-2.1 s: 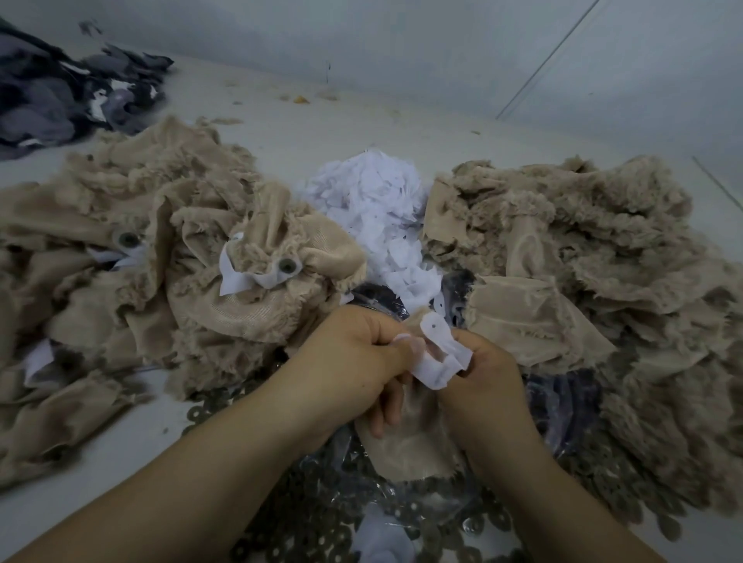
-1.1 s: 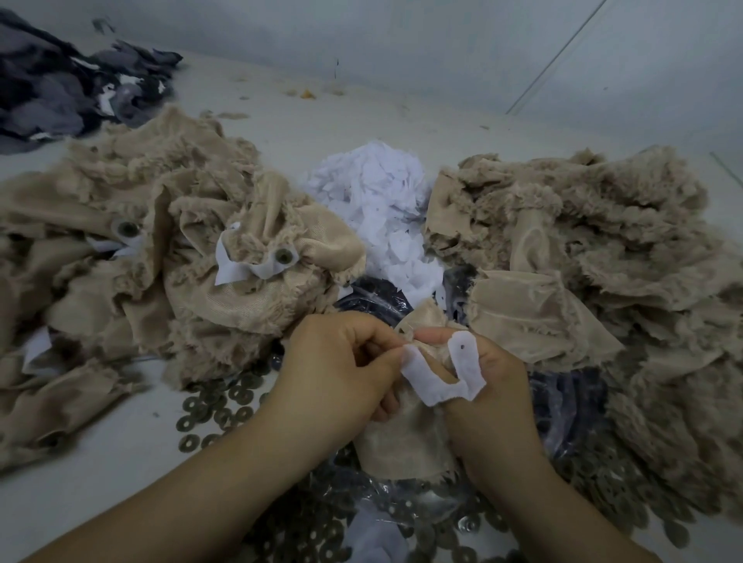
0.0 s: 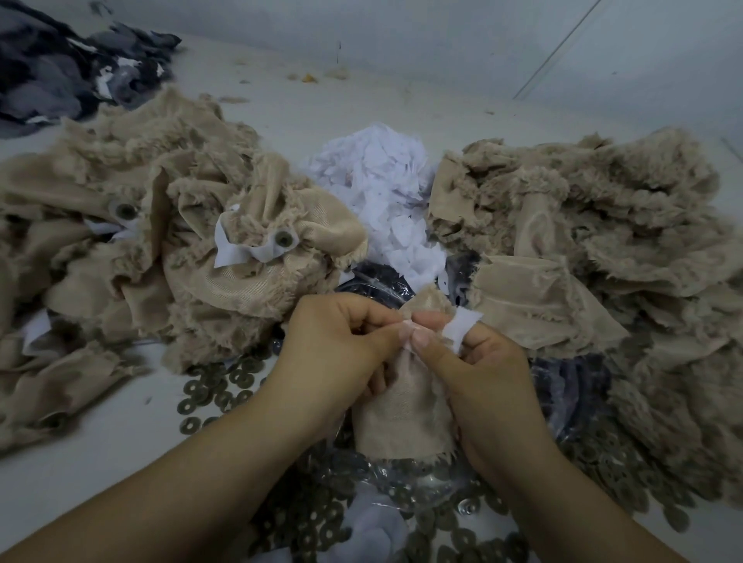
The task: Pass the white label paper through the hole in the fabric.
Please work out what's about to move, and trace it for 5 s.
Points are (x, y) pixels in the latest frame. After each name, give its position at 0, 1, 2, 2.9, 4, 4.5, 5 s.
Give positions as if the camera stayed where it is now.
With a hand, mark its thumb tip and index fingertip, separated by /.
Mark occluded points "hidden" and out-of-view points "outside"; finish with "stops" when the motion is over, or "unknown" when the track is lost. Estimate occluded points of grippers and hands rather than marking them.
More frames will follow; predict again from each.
white label strip with holes: (456, 331) (457, 331) (446, 335) (442, 337) (445, 336) stops
left hand: (404, 322)/(407, 335) (399, 326)/(396, 346) (302, 431)/(307, 422) (370, 343)/(386, 336) (397, 345)/(407, 339) (403, 348)/(405, 341) (408, 344)/(408, 344)

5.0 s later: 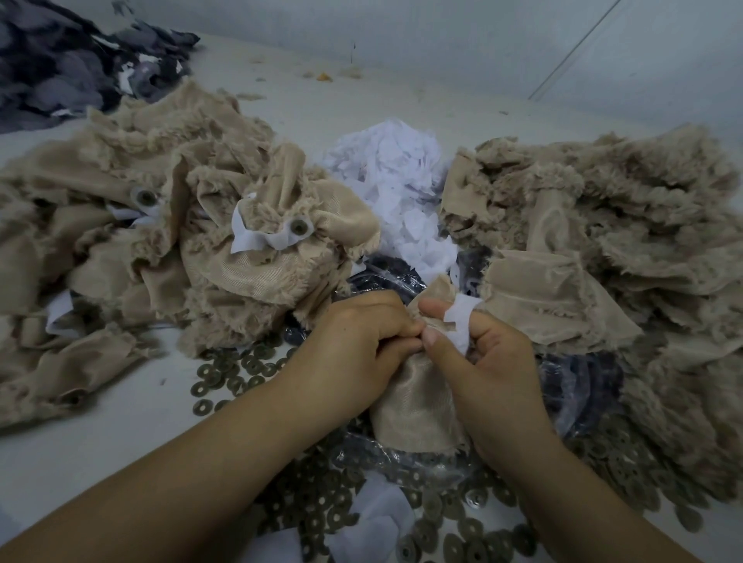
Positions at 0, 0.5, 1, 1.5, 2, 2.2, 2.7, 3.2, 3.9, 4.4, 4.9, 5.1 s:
frayed beige fabric piece: (416, 402) (418, 402) (432, 405) (419, 395) (419, 398) (418, 401) (410, 400) (411, 401) (406, 413) (405, 411) (411, 395) (415, 396)
white label strip with holes: (459, 323) (456, 322) (457, 348) (464, 342) (449, 317) (449, 301) (427, 323) (429, 320) (455, 341) (442, 351) (425, 325) (436, 322)
dark metal washer: hidden hidden hidden (414, 369) (422, 368) (432, 372) (402, 360) hidden hidden hidden (393, 353) hidden
left hand: (419, 334)/(419, 334) (423, 337)/(423, 336) (430, 355)/(434, 340) (412, 286)/(413, 300) (422, 297)/(433, 300) (452, 310)/(445, 312) (428, 281)/(439, 283) (416, 329)/(427, 304) (440, 299)/(461, 307) (444, 320)/(501, 319) (443, 289)/(413, 312) (449, 282)/(416, 300)
right hand: (422, 328)/(423, 304) (424, 329)/(419, 307) (463, 303)/(430, 305) (467, 318)/(434, 339) (459, 303)/(432, 301) (444, 302)/(430, 298) (431, 314)/(407, 329) (432, 319)/(415, 314) (440, 304)/(413, 304) (424, 329)/(411, 330) (435, 328)/(447, 343) (442, 319)/(432, 330)

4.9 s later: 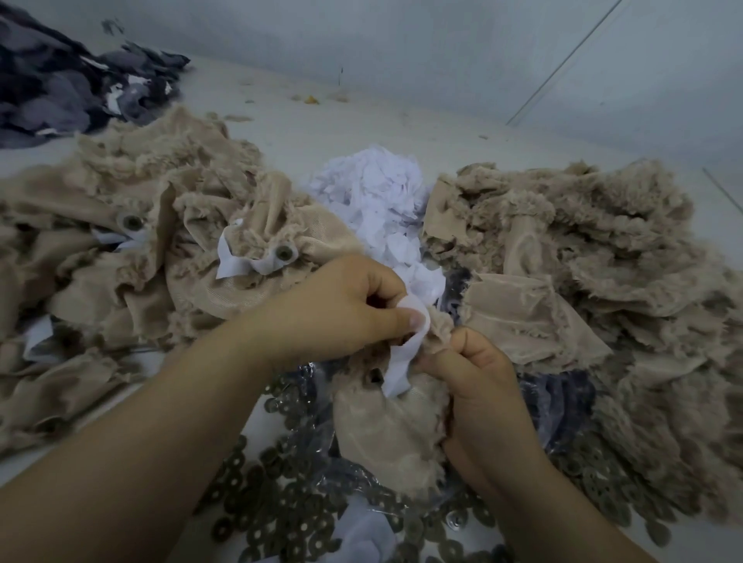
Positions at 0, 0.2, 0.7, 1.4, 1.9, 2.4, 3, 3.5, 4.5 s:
frayed beige fabric piece: (392, 418) (396, 418) (414, 422) (433, 382) (433, 403) (404, 425) (410, 402) (415, 409) (413, 387)
white label strip with holes: (405, 348) (416, 345) (454, 318) (449, 336) (442, 313) (431, 356) (429, 364) (426, 378) (407, 358)
small clump of white labels: (416, 277) (416, 277) (416, 277) (416, 277) (416, 277) (416, 277) (441, 278) (449, 281) (461, 286)
left hand: (422, 313)/(394, 335) (428, 307)/(396, 324) (425, 322)/(416, 309) (404, 354)/(408, 373) (437, 366)/(433, 365) (426, 320)/(427, 333) (433, 341)/(434, 331) (430, 361)/(432, 365) (416, 334)/(408, 347)
right hand: (415, 351)/(427, 365) (422, 343)/(413, 352) (432, 317)/(403, 317) (444, 317)/(405, 313) (431, 327)/(401, 316) (458, 306)/(390, 313) (451, 303)/(393, 297) (453, 302)/(405, 304) (429, 322)/(398, 318)

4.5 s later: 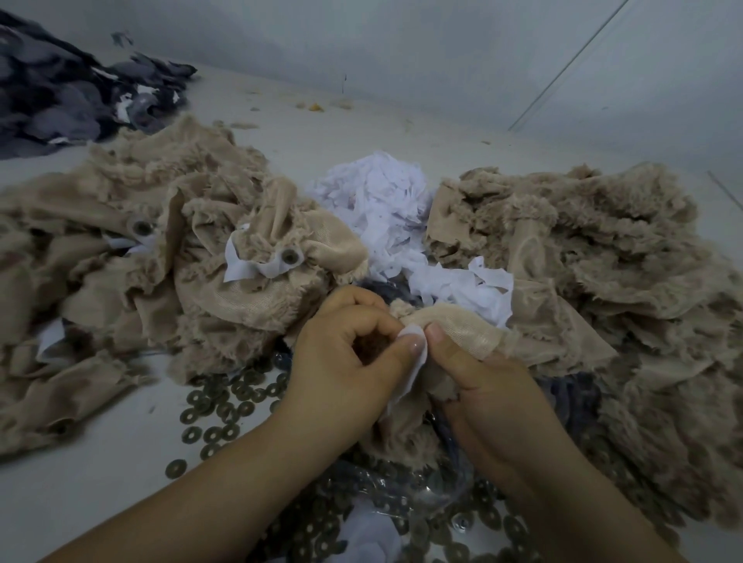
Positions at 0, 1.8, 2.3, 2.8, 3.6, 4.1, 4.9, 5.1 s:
frayed beige fabric piece: (418, 389) (353, 413) (363, 412) (379, 391) (382, 416) (385, 421) (385, 407) (366, 405)
white label strip with holes: (412, 360) (331, 398) (346, 395) (350, 383) (378, 392) (379, 393) (371, 392) (358, 383)
small clump of white labels: (464, 288) (452, 303) stops
left hand: (420, 336)/(413, 348) (348, 357)/(338, 357) (365, 355)/(356, 359) (367, 348)/(360, 345) (394, 373)/(381, 339) (387, 349)/(390, 357) (375, 356)/(374, 348) (372, 353)/(370, 340)
right hand: (434, 324)/(402, 321) (395, 382)/(393, 374) unknown

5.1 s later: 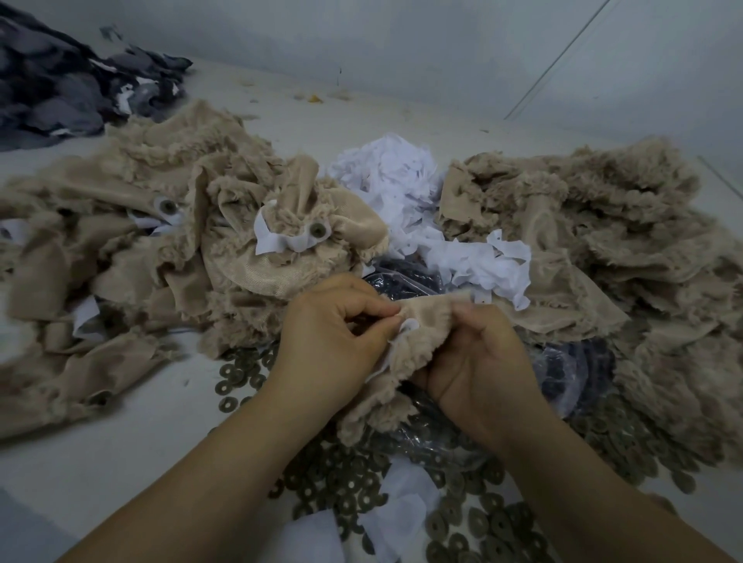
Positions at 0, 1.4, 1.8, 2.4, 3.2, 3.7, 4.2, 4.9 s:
frayed beige fabric piece: (401, 366) (412, 382) (417, 387) (416, 386) (416, 387) (420, 385) (420, 377) (416, 377)
white label strip with holes: (392, 346) (398, 369) (407, 370) (402, 371) (403, 381) (408, 378) (404, 382) (399, 376)
small metal rivet: hidden (401, 311) (407, 317) hidden hidden (412, 329) hidden hidden
left hand: (404, 317)/(402, 304) (390, 315)/(397, 308) (394, 325)/(409, 317) (404, 327)/(411, 316) (398, 328)/(407, 321) (395, 328)/(408, 329) (410, 321)/(418, 318) (405, 328)/(411, 330)
right hand: (442, 301)/(390, 307) (409, 321)/(397, 324) (410, 317)/(405, 333) (415, 318)/(410, 323) (417, 314)/(411, 326) (422, 318)/(412, 321) (418, 321)/(410, 326) (416, 320)/(410, 325)

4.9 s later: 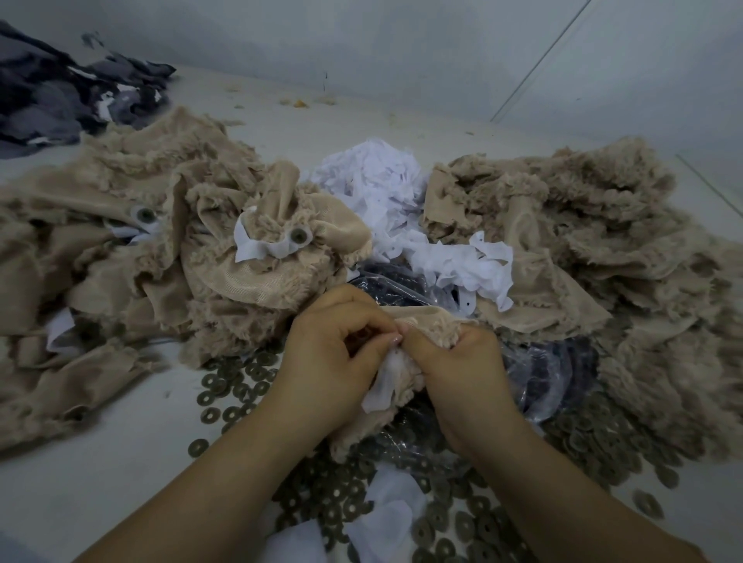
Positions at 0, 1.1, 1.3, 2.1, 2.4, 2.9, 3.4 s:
white label strip with holes: (384, 381) (386, 348) (387, 347) (385, 354) (382, 362) (385, 352) (390, 362)
left hand: (389, 332)/(394, 334) (398, 322)/(390, 338) (397, 326)/(388, 338) (392, 322)/(383, 347) (389, 325)/(383, 352) (377, 333)/(378, 345) (358, 344)/(361, 341)
right hand: (400, 324)/(394, 329) (400, 321)/(396, 329) (402, 321)/(392, 325) (398, 323)/(393, 322) (387, 320)/(386, 327) (398, 330)/(393, 327) (408, 321)/(447, 366)

